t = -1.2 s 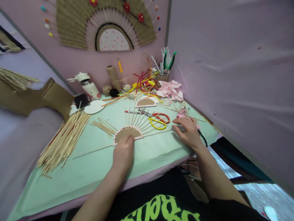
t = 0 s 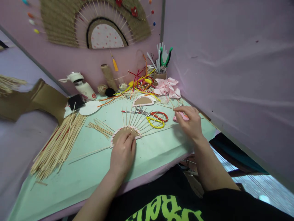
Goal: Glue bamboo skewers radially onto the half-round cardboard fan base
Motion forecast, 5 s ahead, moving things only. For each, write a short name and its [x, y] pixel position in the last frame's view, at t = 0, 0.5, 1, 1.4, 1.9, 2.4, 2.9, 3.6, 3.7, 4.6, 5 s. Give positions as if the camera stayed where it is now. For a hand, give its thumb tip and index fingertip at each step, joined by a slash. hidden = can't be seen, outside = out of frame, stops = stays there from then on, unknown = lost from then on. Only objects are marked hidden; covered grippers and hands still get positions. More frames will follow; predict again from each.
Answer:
left hand: [134, 139]/[137, 136] [133, 140]/[137, 136] [132, 141]/[138, 135] [132, 141]/[137, 135] [132, 140]/[137, 133] [129, 142]/[136, 133] stops
right hand: [176, 112]/[173, 113] [171, 113]/[168, 114] [174, 120]/[167, 116] [175, 119]/[168, 115] [171, 115]/[164, 110] [164, 114]/[156, 116] [153, 120]/[150, 121] [160, 114]/[155, 118] [158, 115]/[154, 119] [158, 118]/[155, 123] [157, 118]/[155, 121]

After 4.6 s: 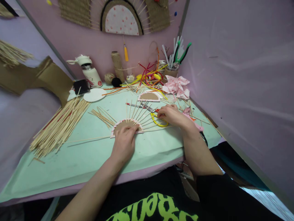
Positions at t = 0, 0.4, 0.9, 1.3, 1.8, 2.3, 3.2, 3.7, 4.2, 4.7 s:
right hand: [162, 116]/[159, 120] [162, 116]/[159, 118] [171, 110]/[166, 111] [171, 114]/[168, 115] [170, 113]/[167, 115] [170, 113]/[167, 115] [169, 111]/[165, 113] stops

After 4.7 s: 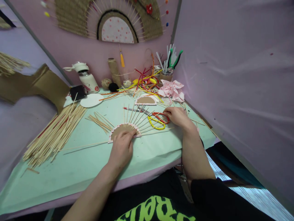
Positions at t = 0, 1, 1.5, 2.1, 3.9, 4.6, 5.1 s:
left hand: [129, 140]/[137, 131] [129, 139]/[137, 132] [129, 140]/[137, 132] [129, 140]/[137, 132] [130, 158]/[142, 150] [131, 140]/[135, 128] [131, 143]/[136, 130]
right hand: [166, 113]/[163, 115] [166, 117]/[164, 119] [166, 117]/[164, 119] [165, 116]/[162, 117] [178, 114]/[174, 108] [170, 126]/[170, 116] [170, 126]/[171, 116]

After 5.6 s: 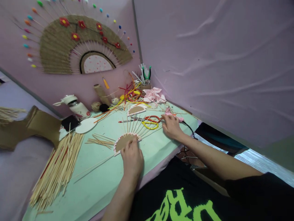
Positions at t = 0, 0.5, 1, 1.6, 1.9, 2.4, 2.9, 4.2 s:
right hand: [163, 123]/[160, 116] [163, 124]/[160, 116] [164, 124]/[160, 116] [164, 124]/[160, 117] [164, 124]/[160, 116] [165, 119]/[160, 113] [160, 116]/[155, 113] [161, 117]/[155, 113]

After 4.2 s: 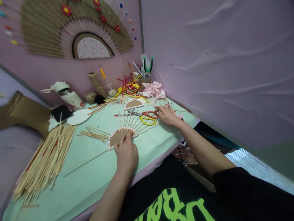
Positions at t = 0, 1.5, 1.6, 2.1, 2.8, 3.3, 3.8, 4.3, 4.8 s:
right hand: [159, 113]/[153, 109] [159, 113]/[153, 108] [159, 113]/[153, 108] [157, 110]/[150, 105] [153, 111]/[147, 106] [154, 111]/[148, 106] [155, 112]/[149, 107] [155, 112]/[149, 107] [155, 108]/[149, 102]

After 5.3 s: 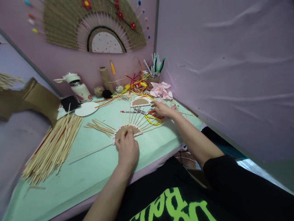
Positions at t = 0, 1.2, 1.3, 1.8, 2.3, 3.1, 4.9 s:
right hand: [155, 108]/[149, 103] [155, 109]/[150, 103] [156, 109]/[150, 104] [156, 109]/[150, 104] [156, 109]/[151, 104] [157, 109]/[152, 104] [148, 99]/[140, 98]

